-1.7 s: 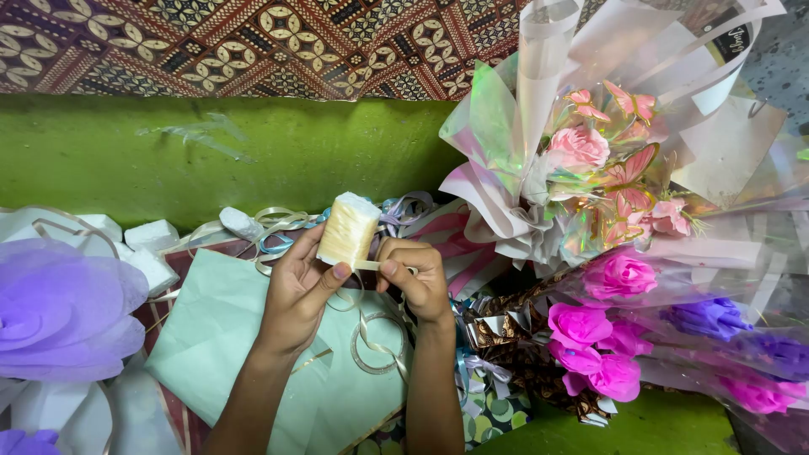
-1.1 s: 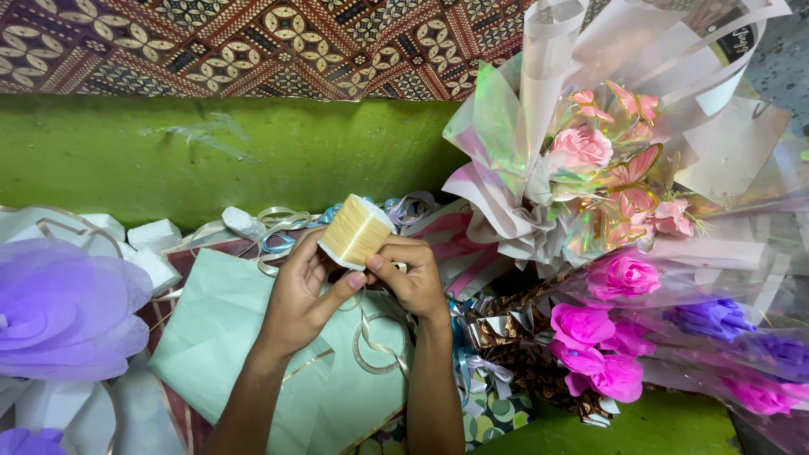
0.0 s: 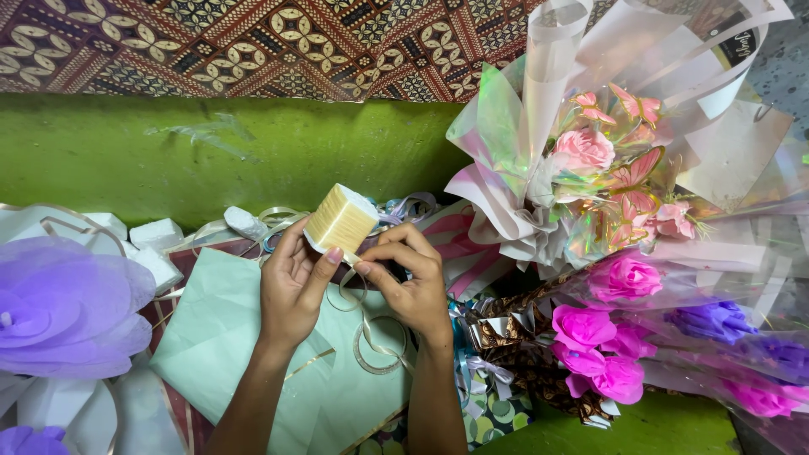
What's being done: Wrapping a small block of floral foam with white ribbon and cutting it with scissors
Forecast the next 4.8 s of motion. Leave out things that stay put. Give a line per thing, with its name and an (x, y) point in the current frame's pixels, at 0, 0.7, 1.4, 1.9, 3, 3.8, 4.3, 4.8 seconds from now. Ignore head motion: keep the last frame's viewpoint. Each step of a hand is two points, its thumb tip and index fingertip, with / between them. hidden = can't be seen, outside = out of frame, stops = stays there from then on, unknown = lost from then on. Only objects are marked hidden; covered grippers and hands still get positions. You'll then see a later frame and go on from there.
ribbon-wrapped foam block: (340, 222) (340, 220) (335, 221) (351, 228) (316, 226) (328, 239) (323, 239) (315, 237)
left hand: (338, 252)/(323, 216) (332, 250)/(320, 215) (324, 247)/(317, 215) (330, 249)/(325, 212) (308, 239)/(292, 205) (298, 241)/(316, 215) (337, 259)/(321, 215) (308, 243)/(319, 223)
right hand: (359, 261)/(363, 259) (358, 267)/(356, 275) (359, 263)/(360, 267) (354, 254)/(360, 261) (354, 269)/(353, 272) (354, 255)/(358, 262) stops

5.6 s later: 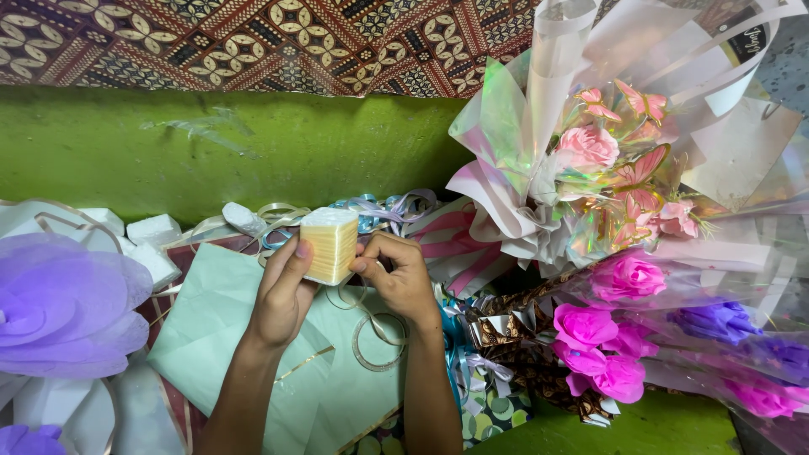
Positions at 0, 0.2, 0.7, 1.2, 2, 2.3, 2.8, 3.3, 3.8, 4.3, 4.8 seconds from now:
ribbon-wrapped foam block: (329, 245) (331, 244) (308, 234) (275, 234) (310, 236) (308, 237) (307, 243) (320, 251) (328, 238) stops
left hand: (306, 248)/(332, 219) (305, 237)/(332, 209) (325, 249)/(325, 231) (286, 243)/(303, 223) (325, 242)/(327, 239) (325, 246)/(326, 239) (323, 252)/(326, 246) (324, 260)/(341, 234) (316, 245)/(336, 209) (322, 250)/(331, 223) (351, 262)/(334, 224)
right hand: (350, 256)/(367, 273) (344, 257)/(366, 275) (352, 264)/(365, 275) (367, 258)/(367, 276) (329, 269)/(329, 282) (349, 273)/(350, 281) (359, 262)/(369, 276) (355, 256)/(369, 276) (350, 253)/(362, 274) (356, 253)/(358, 269) (341, 259)/(353, 275)

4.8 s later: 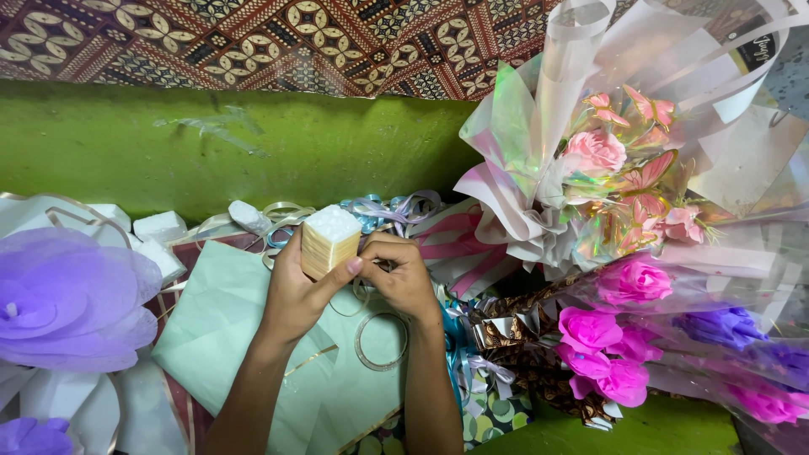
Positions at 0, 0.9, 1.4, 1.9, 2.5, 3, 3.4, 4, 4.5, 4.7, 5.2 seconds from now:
ribbon-wrapped foam block: (330, 243) (315, 239) (322, 252) (337, 249) (323, 250) (334, 256) (333, 249) (321, 248) (309, 241) (300, 238) (277, 248)
cream-white satin ribbon: (362, 281) (352, 273) (357, 274) (366, 282) (354, 278) (366, 284) (361, 285) (356, 276) (347, 275) (348, 270) (357, 260)
left hand: (356, 262)/(340, 224) (333, 253)/(326, 226) (324, 254)/(340, 241) (321, 249)/(340, 221) (328, 251)/(335, 226) (314, 251)/(343, 230) (314, 248)/(341, 209) (334, 259)/(334, 210) (329, 254)/(320, 206) (319, 251)/(311, 203) (281, 265)/(302, 206)
right hand: (347, 258)/(358, 275) (365, 267)/(370, 274) (364, 260)/(373, 272) (366, 256)/(369, 271) (354, 265)/(358, 278) (363, 255)/(366, 278) (360, 251)/(364, 275) (340, 287)/(352, 265) (353, 277)/(360, 275) (369, 268)/(377, 277) (399, 229)/(404, 265)

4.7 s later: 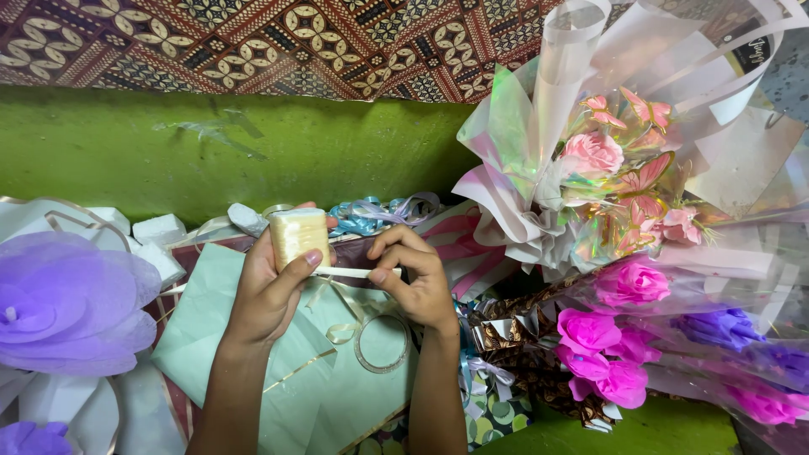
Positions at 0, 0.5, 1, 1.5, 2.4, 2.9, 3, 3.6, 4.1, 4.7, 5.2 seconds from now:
ribbon-wrapped foam block: (300, 240) (277, 250) (265, 255) (291, 252) (307, 250) (306, 257) (301, 257) (316, 255) (327, 240) (273, 238) (170, 309)
cream-white satin ribbon: (348, 272) (356, 262) (348, 271) (347, 294) (353, 292) (359, 278) (357, 277) (352, 272) (355, 278) (332, 261) (331, 281)
left hand: (318, 253)/(310, 205) (280, 267)/(302, 208) (269, 285)/(293, 209) (304, 273)/(305, 204) (327, 277)/(318, 211) (311, 278)/(327, 220) (304, 278)/(326, 220) (305, 268)/(323, 223) (310, 248)/(328, 205) (263, 255)/(284, 210) (114, 362)/(219, 267)
right hand: (368, 269)/(376, 279) (398, 231)/(403, 267) (393, 221)/(388, 223) (363, 256)/(332, 265) (371, 294)/(368, 293) (386, 263)/(389, 277) (383, 256)/(383, 274) (357, 252)/(362, 265) (360, 241)/(362, 254) (347, 255)/(355, 262) (402, 217)/(400, 225)

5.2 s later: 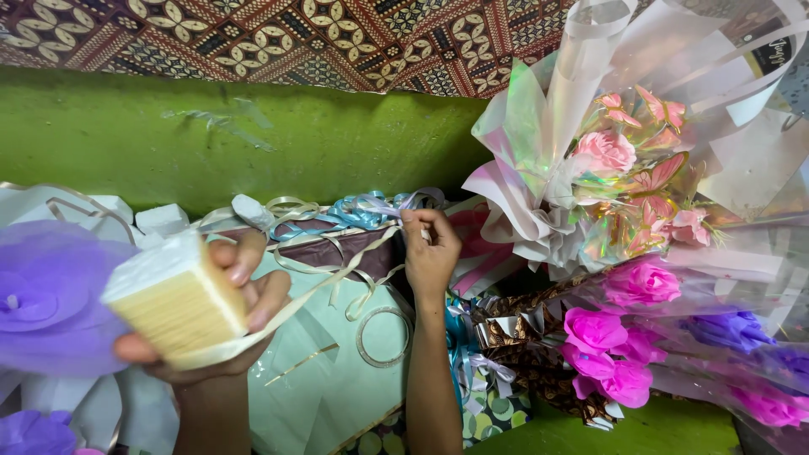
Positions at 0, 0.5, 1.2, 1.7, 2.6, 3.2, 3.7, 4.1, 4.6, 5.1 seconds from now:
ribbon-wrapped foam block: (180, 301) (305, 249) (319, 249) (329, 251) (321, 242) (331, 256) (329, 264) (337, 251) (334, 253) (336, 247)
cream-white satin ribbon: (335, 276) (341, 285) (343, 288) (352, 287) (350, 277) (360, 294) (359, 284) stops
left hand: (122, 354)/(228, 260) (313, 272)/(315, 225) (336, 272)/(333, 225) (333, 270)/(340, 217) (324, 257)/(324, 211) (341, 291)/(340, 232) (313, 277)/(337, 237) (312, 252)/(340, 218) (321, 254)/(341, 213) (320, 245)/(327, 204)
right hand: (407, 212)/(406, 220) (366, 278)/(350, 263) (345, 289)/(349, 274) (361, 279)/(365, 284) (361, 273)/(369, 276) (355, 280)/(364, 276) (361, 275)/(367, 273) (361, 271)/(368, 271) (360, 271)/(368, 270) (356, 267)/(365, 268)

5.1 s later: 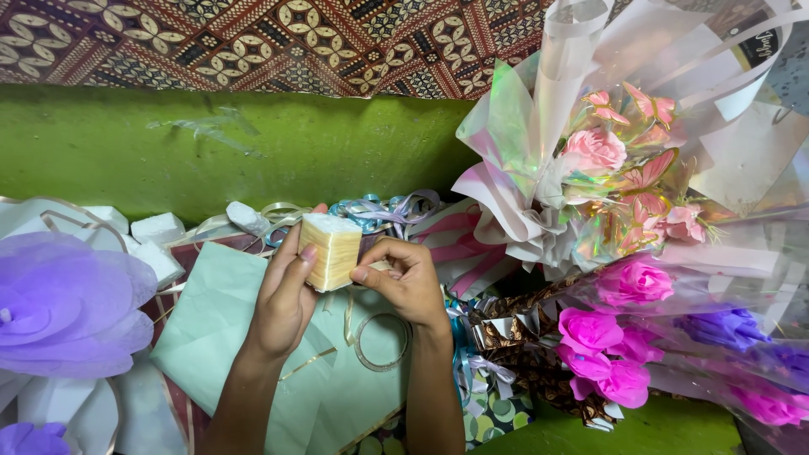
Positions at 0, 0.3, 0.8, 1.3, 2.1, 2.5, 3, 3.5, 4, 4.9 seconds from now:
ribbon-wrapped foam block: (329, 252) (320, 247) (319, 251) (331, 251) (324, 240) (322, 237) (326, 242) (317, 234) (330, 248) (308, 253)
cream-white satin ribbon: (351, 288) (348, 281) (350, 283) (351, 290) (351, 273) (351, 268) (357, 272) (354, 266) (353, 279) (351, 276)
left hand: (312, 250)/(319, 209) (332, 255)/(316, 206) (323, 254)/(324, 208) (302, 246)/(324, 214) (317, 244)/(323, 215) (316, 241)/(319, 211) (314, 244)/(327, 216) (313, 240)/(313, 204) (310, 247)/(326, 214) (308, 265)/(321, 238)
right hand: (350, 271)/(358, 272) (348, 271)/(356, 270) (348, 269)/(355, 269) (352, 271)/(361, 265) (353, 261)/(363, 261) (360, 266)/(371, 264) (365, 267)/(376, 264) (368, 263)/(379, 262) (353, 266)/(362, 261) (361, 265)/(370, 261)

